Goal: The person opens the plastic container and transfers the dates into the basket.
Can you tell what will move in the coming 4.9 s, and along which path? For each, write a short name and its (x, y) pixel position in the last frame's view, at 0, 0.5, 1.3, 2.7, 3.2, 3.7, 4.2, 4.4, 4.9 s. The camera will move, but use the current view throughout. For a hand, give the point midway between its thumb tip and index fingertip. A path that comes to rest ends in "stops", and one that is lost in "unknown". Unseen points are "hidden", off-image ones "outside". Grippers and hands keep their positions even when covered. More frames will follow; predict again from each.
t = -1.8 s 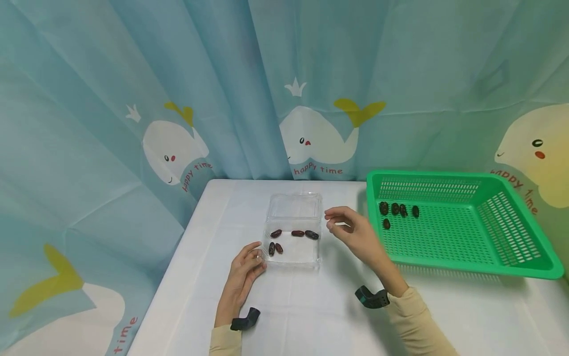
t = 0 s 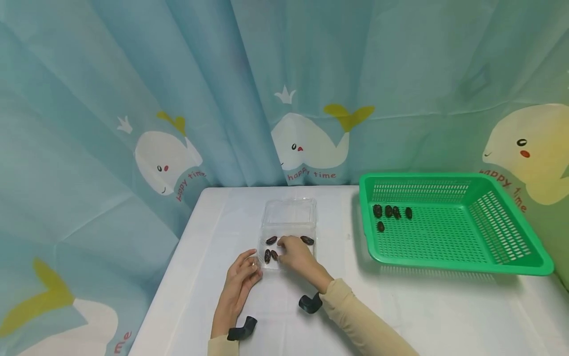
small reddish-brown date: (274, 255) (274, 255) (273, 251) (296, 222) (337, 202) (366, 199) (386, 203) (391, 208) (398, 218)
right hand: (279, 253) (278, 256) (273, 254) (296, 222) (338, 200) (367, 196) (388, 202) (393, 206) (400, 220)

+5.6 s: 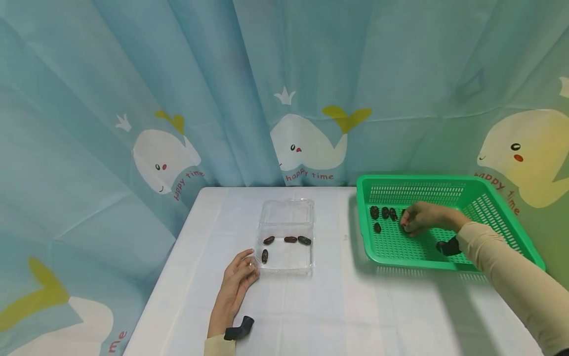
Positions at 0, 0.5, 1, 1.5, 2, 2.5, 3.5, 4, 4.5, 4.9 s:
right hand: (405, 230) (403, 228) (406, 223) (402, 204) (385, 202) (343, 216) (290, 238) (288, 240) (289, 242) (288, 247)

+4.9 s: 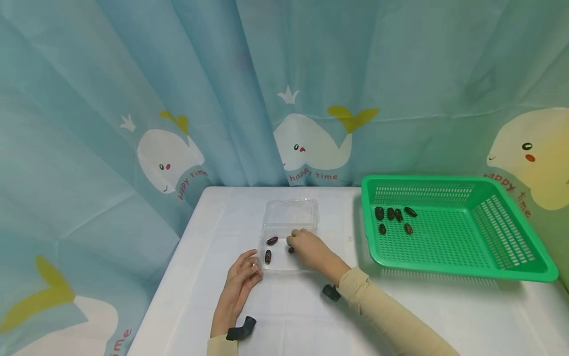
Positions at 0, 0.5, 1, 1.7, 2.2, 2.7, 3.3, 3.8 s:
reddish-brown date: (292, 249) (291, 250) (287, 248) (293, 235) (314, 223) (352, 210) (386, 206) (402, 215)
right hand: (292, 248) (291, 252) (288, 250) (292, 231) (315, 219) (355, 206) (388, 201) (404, 211)

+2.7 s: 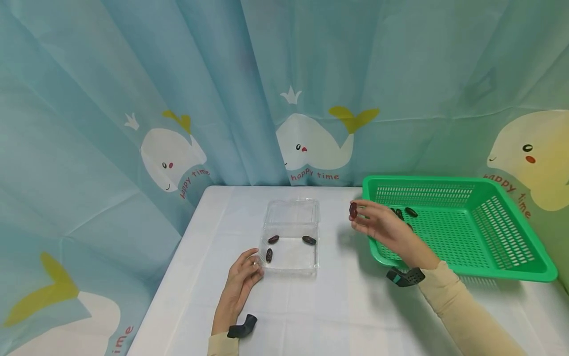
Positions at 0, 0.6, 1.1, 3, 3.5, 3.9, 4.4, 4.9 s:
reddish-brown date: (353, 210) (387, 206) (403, 215) hidden (414, 227) stops
right hand: (356, 206) (389, 201) (404, 211) unknown

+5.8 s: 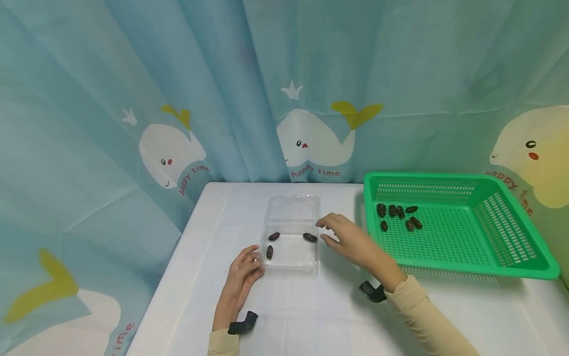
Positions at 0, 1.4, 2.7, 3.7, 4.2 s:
dark brown date: (309, 237) hidden (302, 241) (309, 218) (319, 202)
right hand: (319, 232) (304, 239) (298, 241) (308, 213) (322, 196)

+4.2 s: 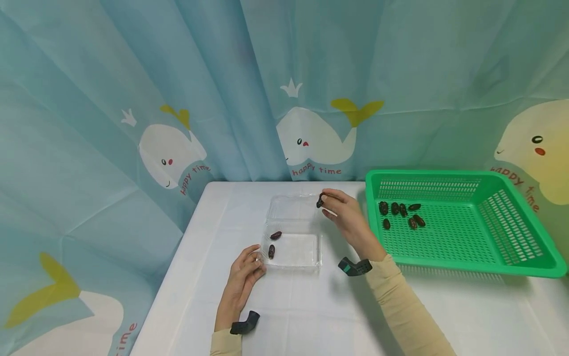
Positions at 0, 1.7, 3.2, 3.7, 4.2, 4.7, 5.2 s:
dark brown date: (320, 201) (421, 182) hidden (432, 206) stops
right hand: (323, 195) (421, 186) unknown

